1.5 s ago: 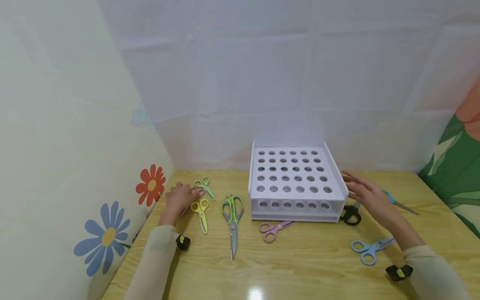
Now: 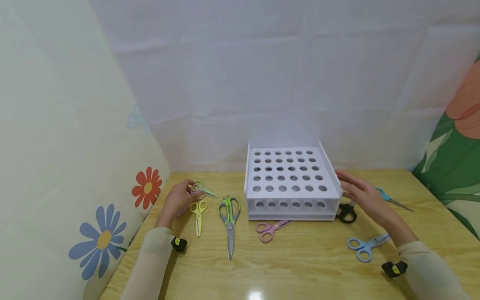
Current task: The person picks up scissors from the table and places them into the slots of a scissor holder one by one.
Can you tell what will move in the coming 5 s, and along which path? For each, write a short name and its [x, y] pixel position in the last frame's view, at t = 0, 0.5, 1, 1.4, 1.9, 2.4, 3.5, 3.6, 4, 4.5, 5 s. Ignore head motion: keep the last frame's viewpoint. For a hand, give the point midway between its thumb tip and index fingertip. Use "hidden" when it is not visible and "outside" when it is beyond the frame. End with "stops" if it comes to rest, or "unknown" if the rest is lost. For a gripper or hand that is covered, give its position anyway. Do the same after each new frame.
small pink scissors: [191, 198] [193, 193] [197, 183] [201, 180] [209, 176] [224, 176] [247, 174] [247, 175] [253, 181] [255, 184] [256, 186]
left hand: [190, 190] [190, 187] [193, 178] [197, 174] [205, 172] [216, 171] [237, 171] [238, 172] [245, 178] stops

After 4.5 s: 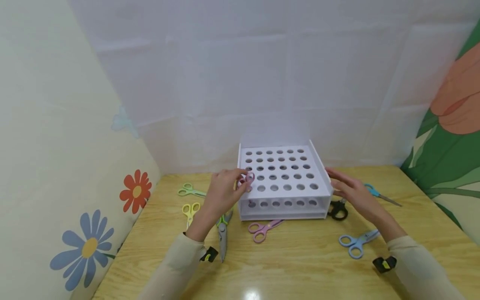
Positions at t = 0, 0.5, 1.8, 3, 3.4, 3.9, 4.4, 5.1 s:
large green and gray kitchen shears: [222, 227] [222, 227] [222, 227] [223, 226] [223, 226] [222, 225] [222, 224] [221, 217]
left hand: [241, 179] [239, 181] [219, 171] [213, 209] [214, 210] [214, 209] [214, 207] [214, 197]

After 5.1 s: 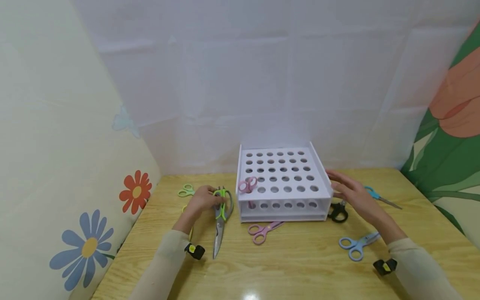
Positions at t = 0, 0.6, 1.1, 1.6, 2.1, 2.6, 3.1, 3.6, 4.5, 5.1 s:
large green and gray kitchen shears: [221, 218] [215, 208] [210, 197] [210, 180] [210, 173] [213, 160] [228, 154] [236, 161] [242, 170] [244, 171]
left hand: [214, 198] [207, 188] [202, 179] [196, 164] [190, 157] [188, 146] [207, 142] [219, 150] [232, 159] [234, 160]

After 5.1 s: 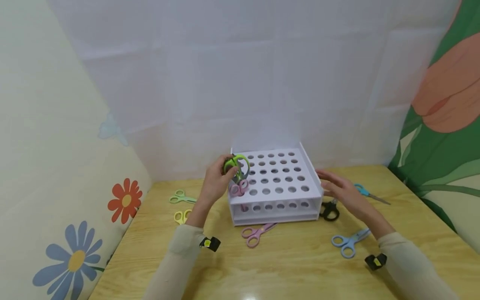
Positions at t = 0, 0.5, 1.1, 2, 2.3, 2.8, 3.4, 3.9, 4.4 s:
small light green scissors: [184, 198] [184, 198] [186, 201] [186, 201] [187, 201] [189, 196] [191, 187] [192, 174] [204, 166]
left hand: [228, 162] [222, 157] [178, 183] [174, 206] [172, 206] [174, 192] [180, 178] [182, 163] [192, 153]

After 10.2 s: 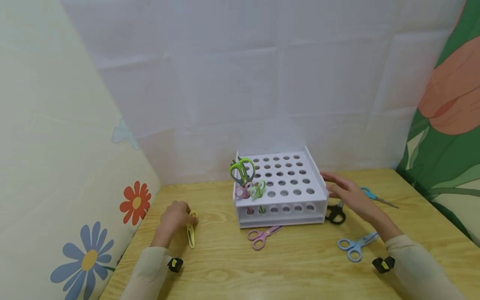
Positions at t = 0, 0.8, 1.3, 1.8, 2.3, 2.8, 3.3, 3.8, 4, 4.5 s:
small yellow scissors: [191, 226] [196, 213] [202, 204] [218, 191] [248, 182] [262, 184] [269, 188] [272, 190] stops
left hand: [185, 219] [193, 203] [199, 194] [214, 180] [236, 173] [253, 177] [263, 182] [265, 183] stops

